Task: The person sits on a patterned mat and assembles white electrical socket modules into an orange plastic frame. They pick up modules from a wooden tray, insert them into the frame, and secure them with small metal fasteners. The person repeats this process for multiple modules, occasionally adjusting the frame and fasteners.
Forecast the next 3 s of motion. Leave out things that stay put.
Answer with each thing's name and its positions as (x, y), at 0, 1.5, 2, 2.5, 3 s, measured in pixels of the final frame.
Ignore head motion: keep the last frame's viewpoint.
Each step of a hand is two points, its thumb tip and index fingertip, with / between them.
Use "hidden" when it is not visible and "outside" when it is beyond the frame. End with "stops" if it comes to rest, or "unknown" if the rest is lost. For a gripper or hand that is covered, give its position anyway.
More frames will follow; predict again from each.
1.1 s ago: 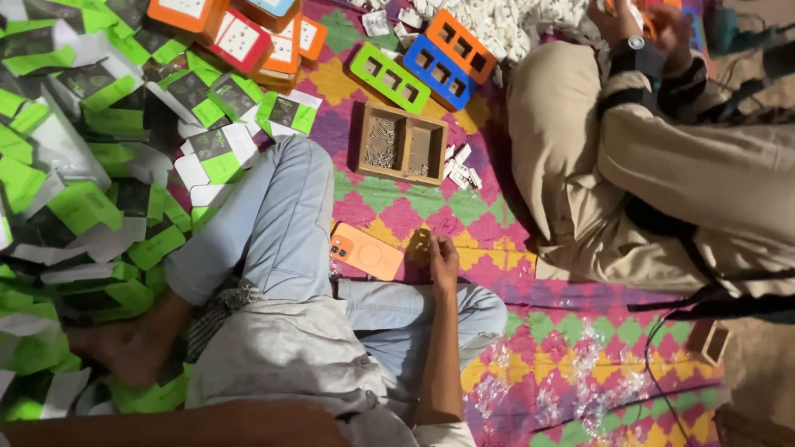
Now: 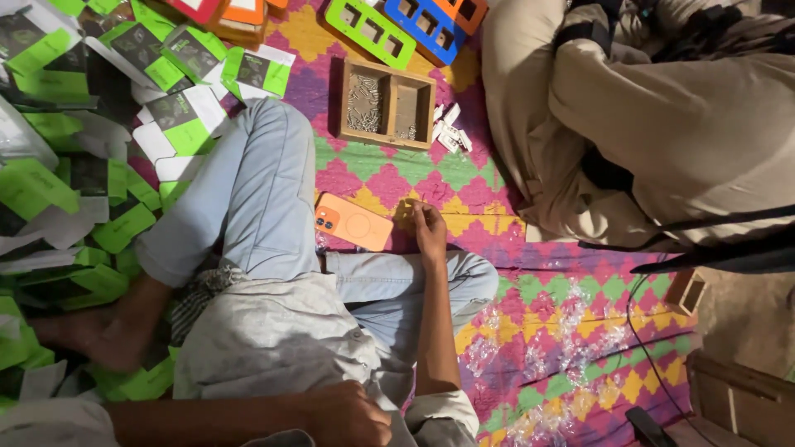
green plastic socket frame: (370, 32) (370, 32) (370, 32) (373, 29) (413, 210)
left hand: outside/(362, 440) (423, 195)/(406, 188) unknown
right hand: (417, 202)/(411, 199) (415, 203)/(410, 203) (420, 196)/(415, 195) (420, 195)/(415, 193) (441, 211)/(455, 200)

